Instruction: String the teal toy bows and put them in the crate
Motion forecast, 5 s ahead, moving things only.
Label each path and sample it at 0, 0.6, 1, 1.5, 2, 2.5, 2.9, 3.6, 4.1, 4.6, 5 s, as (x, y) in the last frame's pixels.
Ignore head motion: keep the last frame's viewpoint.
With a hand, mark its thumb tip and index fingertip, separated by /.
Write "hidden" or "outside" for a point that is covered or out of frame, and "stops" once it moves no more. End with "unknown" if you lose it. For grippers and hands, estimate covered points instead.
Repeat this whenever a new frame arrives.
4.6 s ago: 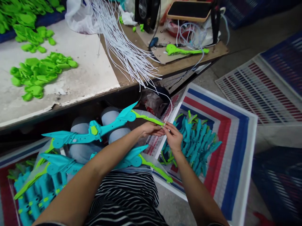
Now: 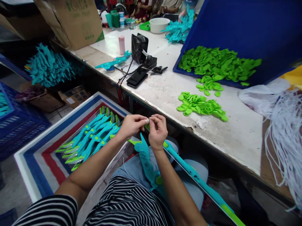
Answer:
teal toy bow with green tips: (158, 181) (158, 181) (158, 181) (158, 181) (157, 178) (158, 199) (157, 192) (154, 192) (153, 196) (155, 199) (158, 199)
white bow string: (193, 183) (197, 186) (197, 189) (186, 201) (159, 175) stops
white bow string: (131, 176) (131, 176) (131, 176) (131, 176) (132, 179) (120, 184) (127, 178) (131, 182) (129, 188) (138, 179) (140, 194)
left hand: (151, 119)/(149, 122) (148, 123)/(150, 122) (148, 124)/(149, 125) (143, 134)/(146, 134) (126, 163)/(125, 166) (112, 143)/(112, 145) (115, 134)/(117, 136) (119, 132)/(118, 129) (121, 130)/(120, 128) (125, 130)/(126, 130) (122, 124)/(121, 126)
right hand: (151, 120)/(148, 120) (150, 121)/(147, 120) (153, 124)/(149, 125) (148, 133)/(146, 133) (123, 143)/(120, 139) (123, 146)/(122, 136) (123, 148)/(122, 138) (122, 148)/(121, 138) (121, 127)/(120, 128) (148, 107)/(149, 109) (118, 137)/(116, 138)

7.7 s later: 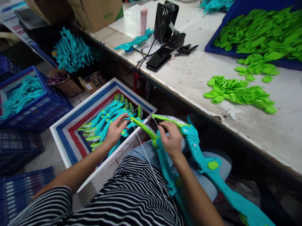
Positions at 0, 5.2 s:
right hand: (161, 127)/(160, 126) outside

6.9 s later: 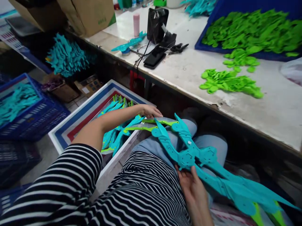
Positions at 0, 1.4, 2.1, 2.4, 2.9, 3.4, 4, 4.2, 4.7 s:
teal toy bow with green tips: (206, 156) (194, 141) (214, 134) (209, 139) (211, 139) (213, 143) (199, 146) (200, 147) (204, 144)
teal toy bow with green tips: (187, 159) (192, 168) stops
small green plastic cap: hidden (219, 89) (238, 136) (208, 141) (205, 141) hidden hidden hidden hidden
small green plastic cap: hidden hidden hidden hidden hidden hidden (237, 95) (252, 113) (267, 119)
left hand: (162, 118)/(163, 118) (192, 148)/(199, 132) (207, 134)/(203, 132) (217, 133)/(205, 134) (215, 141)/(204, 135) (203, 144)/(208, 140) (197, 155)/(212, 148) (197, 157)/(211, 142) (208, 150)/(212, 137)
right hand: (193, 162)/(188, 159) (218, 89)/(217, 88) (235, 141)/(234, 136) (208, 145)/(203, 140) (207, 141)/(213, 137) (224, 134)/(218, 130) (229, 95)/(230, 90) (243, 111)/(244, 110) (262, 120)/(264, 120)

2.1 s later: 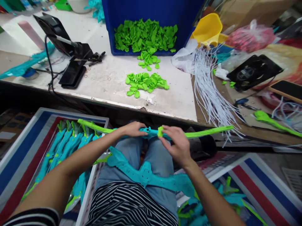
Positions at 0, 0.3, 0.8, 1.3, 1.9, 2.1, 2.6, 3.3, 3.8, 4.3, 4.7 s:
teal toy bow with green tips: (151, 132) (151, 136) (152, 135) (154, 139) (148, 144) (150, 143) (152, 140) (150, 142) stops
small green plastic cap: (160, 131) (150, 139) (148, 140) hidden hidden hidden hidden hidden hidden hidden hidden
small green plastic cap: hidden hidden hidden hidden (151, 94) (164, 104) (173, 106) (151, 142) stops
left hand: (147, 134)/(146, 132) (152, 131)/(148, 133) (152, 138)/(147, 134) (149, 143)/(151, 136) (149, 154)/(156, 142) (150, 157)/(154, 136) (153, 146)/(154, 131) (153, 131)/(151, 136) (155, 139)/(151, 138) (152, 137)/(152, 130) (150, 188)/(150, 159)
right hand: (160, 136)/(159, 131) (151, 144)/(147, 140) (149, 140)/(152, 133) (155, 131)/(151, 128) (146, 96)/(145, 91) (159, 105)/(160, 103) (170, 108)/(172, 107) (151, 147)/(148, 144) (148, 143)/(151, 134) (146, 119)/(145, 118) (132, 95)/(129, 96)

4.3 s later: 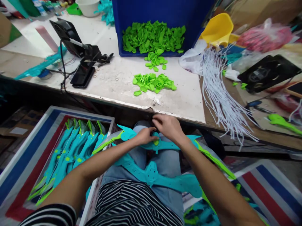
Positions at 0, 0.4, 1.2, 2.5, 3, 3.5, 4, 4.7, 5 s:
teal toy bow with green tips: (151, 175) (152, 174) hidden (149, 170) (151, 166) (152, 169) (153, 168) (152, 172) (151, 171)
small green plastic cap: (137, 93) (141, 92) (173, 108) (147, 172) (150, 172) hidden hidden hidden hidden
small green plastic cap: hidden hidden hidden hidden hidden (158, 90) (180, 104) (181, 102) (180, 106)
left hand: (158, 138)/(157, 131) (155, 189)/(155, 160) unknown
right hand: (152, 120)/(151, 118) (139, 96)/(136, 97) (175, 112)/(172, 112) (147, 173)/(146, 169) (153, 160)/(151, 151) (157, 92)/(156, 93) (182, 105)/(182, 107) (175, 99)/(181, 99) (177, 105)/(178, 101)

